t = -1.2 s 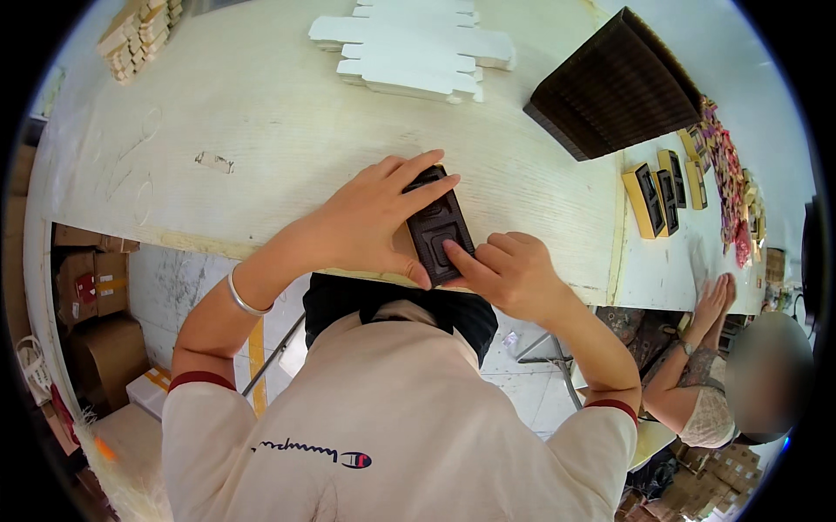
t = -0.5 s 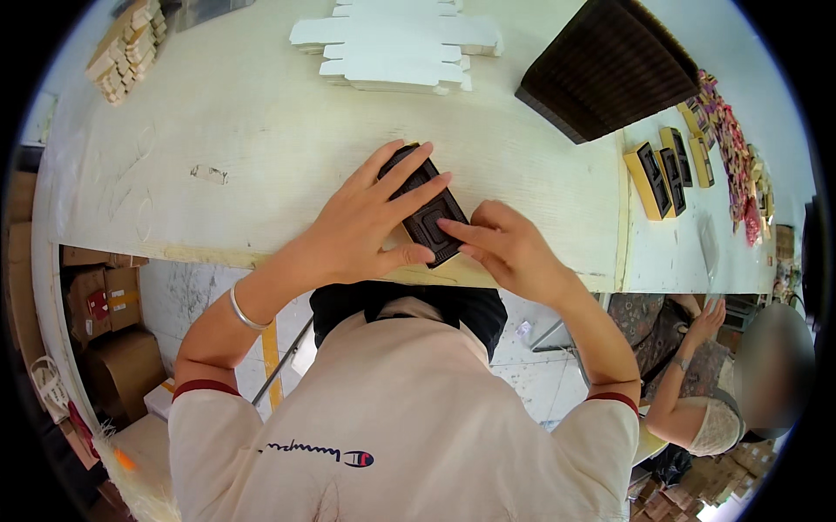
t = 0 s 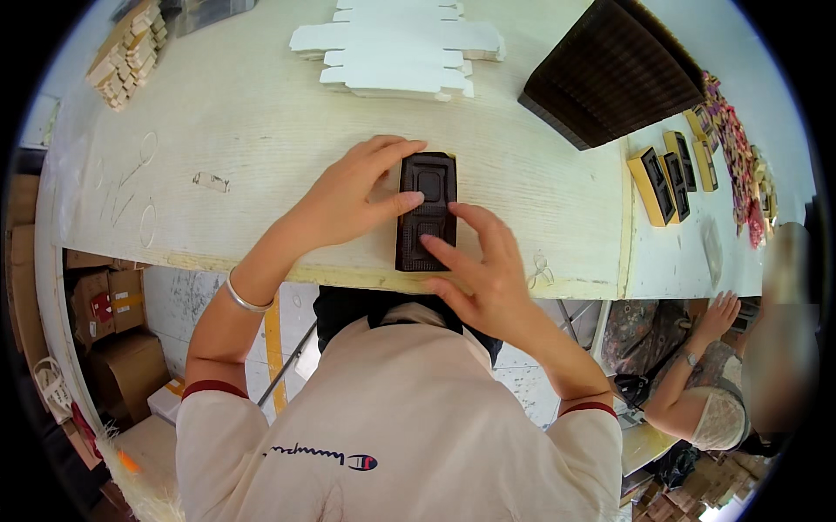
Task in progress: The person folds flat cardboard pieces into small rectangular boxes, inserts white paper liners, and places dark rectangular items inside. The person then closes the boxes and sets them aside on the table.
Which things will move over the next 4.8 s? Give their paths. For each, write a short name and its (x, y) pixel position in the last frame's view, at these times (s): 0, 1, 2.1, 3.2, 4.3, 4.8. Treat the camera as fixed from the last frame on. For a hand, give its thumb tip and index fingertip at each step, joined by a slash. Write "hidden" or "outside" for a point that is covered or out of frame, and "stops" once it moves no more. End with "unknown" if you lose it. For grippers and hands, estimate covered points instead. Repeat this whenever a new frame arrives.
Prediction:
gold box with dark tray insert: (427, 211) (399, 214) (628, 216) (663, 207) stops
white and gold cardboard box blank: (397, 44) (397, 44) (402, 37) (404, 209) (419, 191) (408, 250)
left hand: (410, 197)/(420, 140) (389, 158)/(377, 155) (395, 104)/(401, 82) (388, 286)/(388, 277) (395, 237)/(385, 219) (378, 210)/(404, 184)
right hand: (434, 277)/(432, 240) (387, 276)/(413, 251) (644, 225)/(658, 213) (557, 255)/(594, 239) (439, 240)/(435, 216) (454, 318)/(444, 297)

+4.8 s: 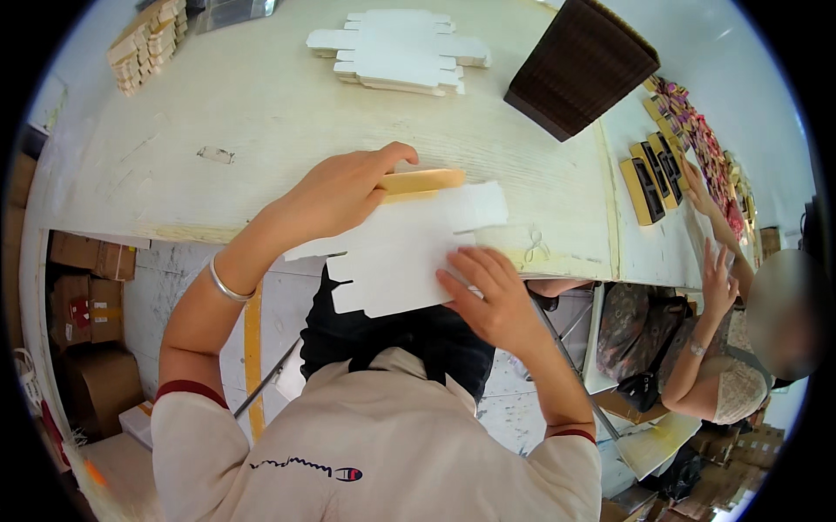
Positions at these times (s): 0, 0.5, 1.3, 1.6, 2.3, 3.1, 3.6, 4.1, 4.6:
white and gold cardboard box blank: (402, 238) (404, 220) (419, 201) (424, 216) (426, 200) (420, 172) (424, 168) (428, 196) (409, 210)
left hand: (377, 189)/(403, 162) (378, 198)/(381, 201) (417, 241)/(398, 214) (383, 285)/(396, 243) (421, 246)/(415, 237) (417, 228)/(419, 193) (409, 237)/(417, 219) (374, 248)/(379, 241) (377, 276)/(389, 240)
right hand: (451, 302)/(442, 272) (422, 268)/(420, 248) (422, 254)/(414, 225) (432, 269)/(441, 246) (445, 268)/(438, 236) (431, 236)/(434, 200) (432, 241)/(434, 214) (475, 211)/(478, 194) (466, 259)/(452, 230)

